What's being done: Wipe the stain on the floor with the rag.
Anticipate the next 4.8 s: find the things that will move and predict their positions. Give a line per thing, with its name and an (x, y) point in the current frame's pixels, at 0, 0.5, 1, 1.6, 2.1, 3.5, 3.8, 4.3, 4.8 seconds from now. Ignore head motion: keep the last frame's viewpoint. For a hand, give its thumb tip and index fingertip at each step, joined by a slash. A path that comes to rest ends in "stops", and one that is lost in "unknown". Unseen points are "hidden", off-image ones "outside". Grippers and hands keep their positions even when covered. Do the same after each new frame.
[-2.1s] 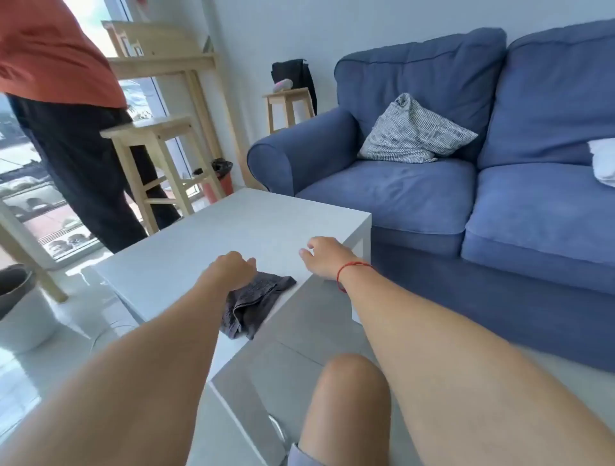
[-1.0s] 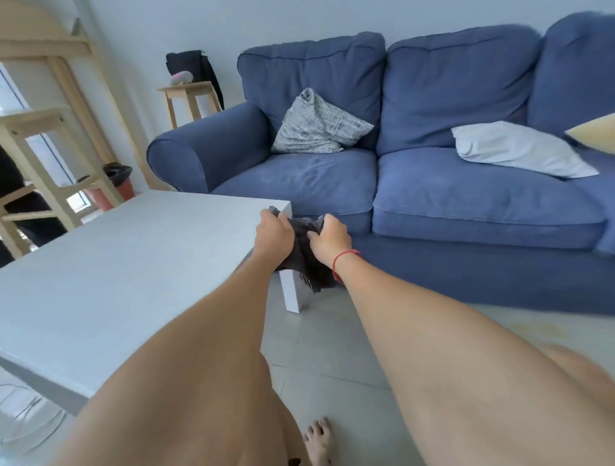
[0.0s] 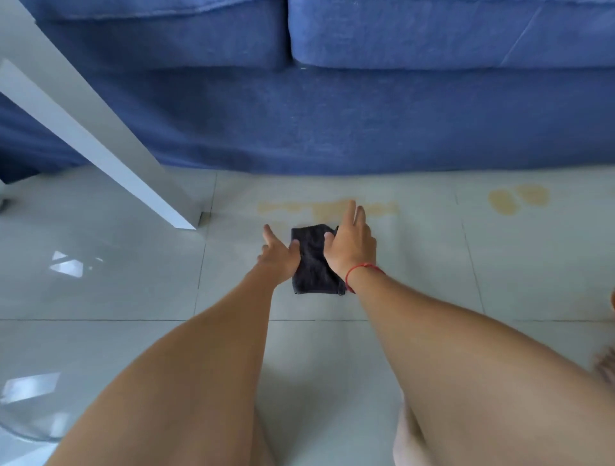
dark gray rag: (316, 259) (327, 257) (320, 247) (332, 232) (315, 240) (295, 228) (293, 240) (280, 229) (316, 241)
left hand: (294, 240)/(263, 226) (264, 238)/(236, 225) (266, 241)/(238, 226) (265, 240)/(238, 226) (251, 239)/(227, 223) (237, 244)/(218, 229) (232, 246)/(213, 229) (222, 254)/(209, 236) (241, 234)/(225, 217)
right hand: (330, 230)/(354, 200) (292, 262)/(307, 231) (290, 240)/(292, 222) (306, 233)/(310, 215) (295, 255)/(292, 240) (261, 228)/(262, 211) (269, 258)/(264, 242) (247, 234)/(247, 216) (292, 252)/(289, 234)

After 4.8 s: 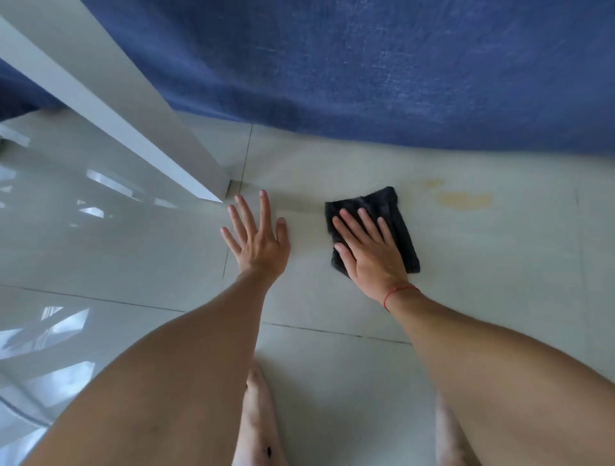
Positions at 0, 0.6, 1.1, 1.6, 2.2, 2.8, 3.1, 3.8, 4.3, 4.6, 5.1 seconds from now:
dark gray rag: (371, 233) (433, 210) (453, 248) (481, 207) (512, 226) (429, 209) (480, 227) (405, 240) (338, 199) (345, 223) (306, 208)
left hand: (278, 218)/(259, 191) (332, 216)/(315, 187) (381, 204)/(365, 175) (383, 207)/(367, 179) (384, 207)/(368, 179) (366, 205)/(364, 178) (315, 208)/(301, 179) (277, 216)/(268, 189) (271, 220)/(264, 193) (246, 234)/(228, 211) (244, 235)/(227, 210)
right hand: (341, 246)/(339, 221) (394, 199)/(405, 176) (423, 251)/(422, 226) (440, 191)/(451, 171) (476, 216)/(498, 195) (392, 212)/(394, 188) (453, 222)/(457, 201) (378, 252)/(374, 228) (299, 201)/(303, 178) (321, 243)/(313, 220) (266, 216)/(269, 193)

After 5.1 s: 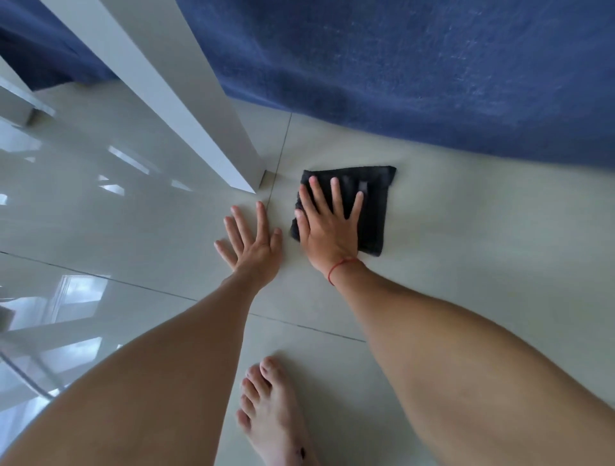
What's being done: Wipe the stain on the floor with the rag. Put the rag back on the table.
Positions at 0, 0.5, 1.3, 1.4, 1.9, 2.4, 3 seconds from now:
dark gray rag: (343, 208) (440, 223) (380, 212) (379, 213) (372, 255) outside hidden
left hand: (275, 230)/(259, 202) (276, 231)/(260, 202) (362, 189)/(334, 179) (365, 197)/(333, 188) (359, 248)/(326, 239) outside unknown
right hand: (300, 213)/(304, 188) (407, 226)/(408, 203) (394, 200)/(432, 203) (391, 201)/(424, 204) (390, 250)/(406, 250) unknown

